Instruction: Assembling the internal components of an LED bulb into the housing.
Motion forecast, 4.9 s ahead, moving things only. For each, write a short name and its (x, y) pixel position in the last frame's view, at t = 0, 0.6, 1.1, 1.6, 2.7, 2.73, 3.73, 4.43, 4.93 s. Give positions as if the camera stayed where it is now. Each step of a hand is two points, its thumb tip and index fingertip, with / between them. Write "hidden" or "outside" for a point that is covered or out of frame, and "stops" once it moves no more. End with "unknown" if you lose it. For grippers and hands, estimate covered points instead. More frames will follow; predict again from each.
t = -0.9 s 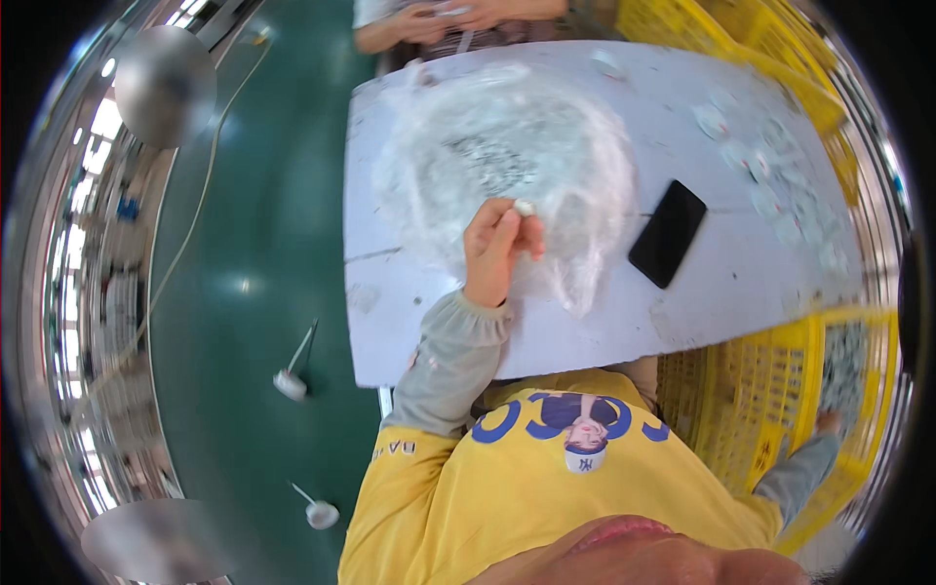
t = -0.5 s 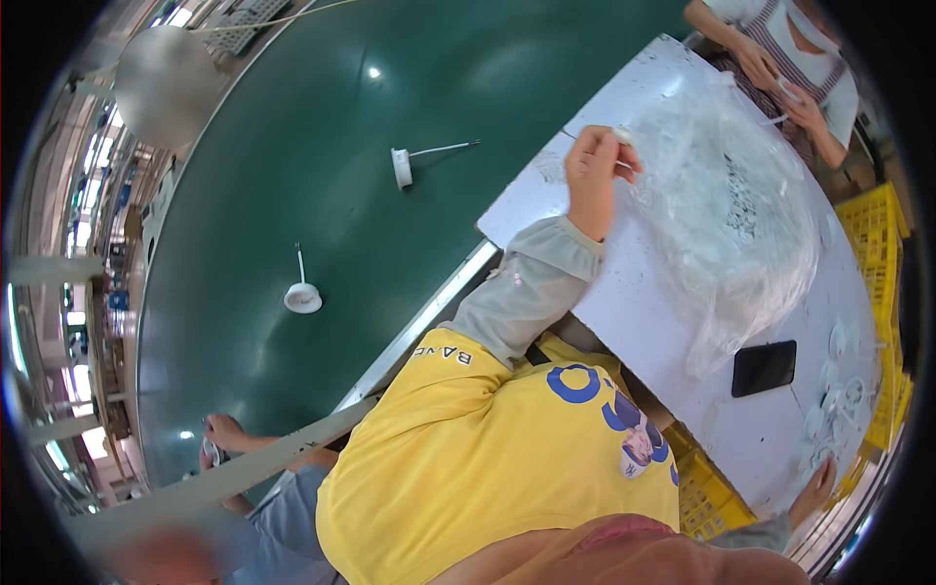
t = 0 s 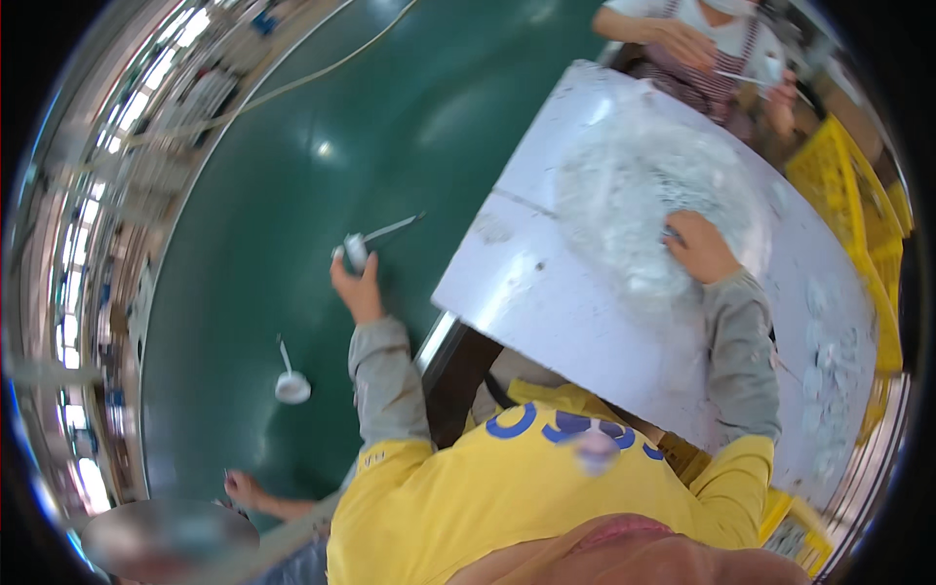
white round LED housing with wire: (354, 253) (386, 192) (624, 196) (693, 285) (678, 307) (679, 307) (685, 306) (682, 316) (684, 314)
small white plastic clip: hidden hidden (727, 272) (739, 286) (735, 291) (735, 292) (718, 285) (704, 285) (705, 283)
left hand: (371, 254)/(342, 249) (393, 209)/(379, 195) (621, 196)/(628, 162) (696, 287)/(706, 228) (686, 303)/(694, 283) (687, 302)/(694, 279) (697, 300)/(695, 295) stops
right hand: (673, 241)/(673, 227) (682, 226)/(683, 223) (737, 274)/(732, 272) (750, 294)/(748, 289) (737, 301)/(741, 293) (738, 302)/(742, 293) (718, 295)/(724, 289) (709, 301)/(713, 290) (708, 301)/(714, 289)

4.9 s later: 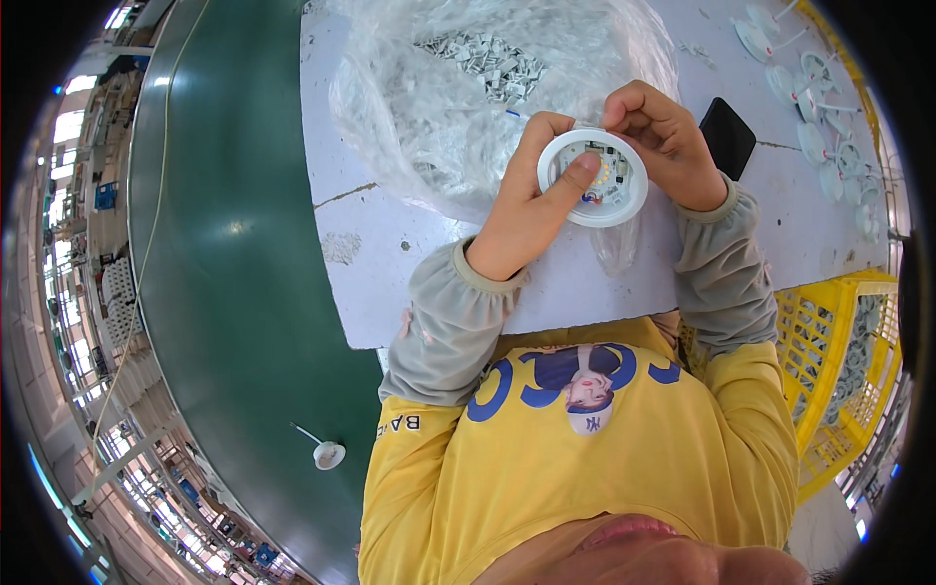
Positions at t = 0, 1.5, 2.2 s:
left hand: (597, 160)/(587, 143) (602, 168)/(597, 149) (563, 139)/(588, 143)
right hand: (611, 142)/(608, 122) (610, 168)/(604, 130) (606, 158)/(602, 125)

